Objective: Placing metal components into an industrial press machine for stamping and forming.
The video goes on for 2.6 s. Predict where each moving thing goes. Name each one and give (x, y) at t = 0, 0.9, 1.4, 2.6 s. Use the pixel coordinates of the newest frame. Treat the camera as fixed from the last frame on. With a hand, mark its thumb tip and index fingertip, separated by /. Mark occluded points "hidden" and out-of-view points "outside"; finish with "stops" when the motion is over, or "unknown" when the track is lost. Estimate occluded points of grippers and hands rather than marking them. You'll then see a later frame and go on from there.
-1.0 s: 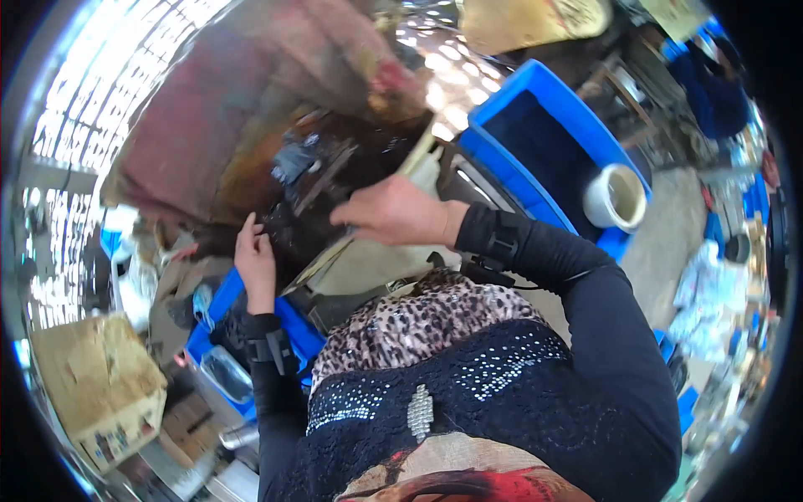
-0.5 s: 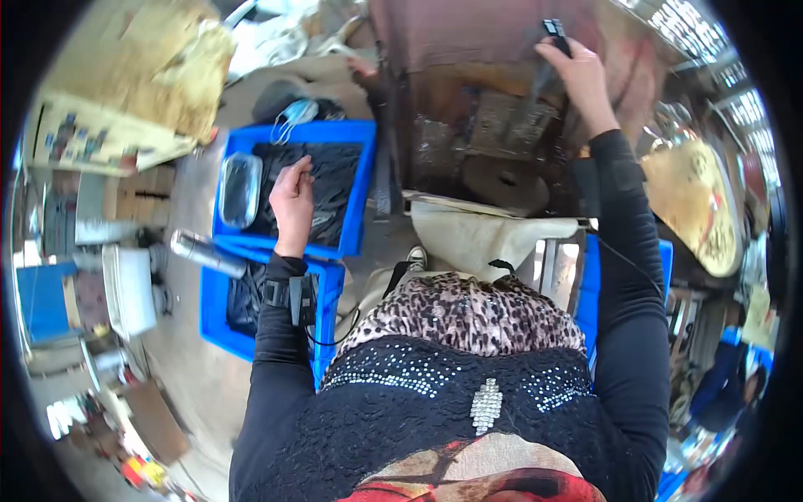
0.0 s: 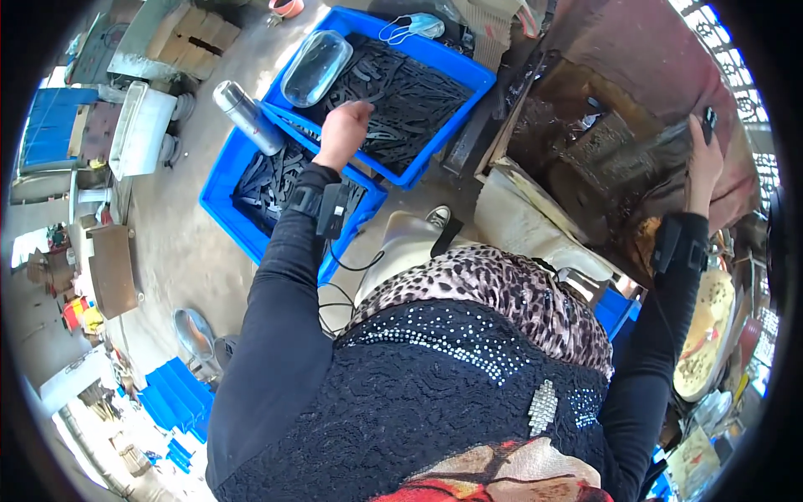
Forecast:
stack of black metal strips: (708, 124) (638, 207) (633, 190) (697, 131)
left hand: (363, 116)/(369, 106) (391, 99)/(394, 93) (374, 129)/(372, 128) (531, 150)/(560, 140)
right hand: (694, 119)/(696, 116) (625, 206)/(623, 204) (618, 200)/(617, 193) (683, 127)/(682, 129)

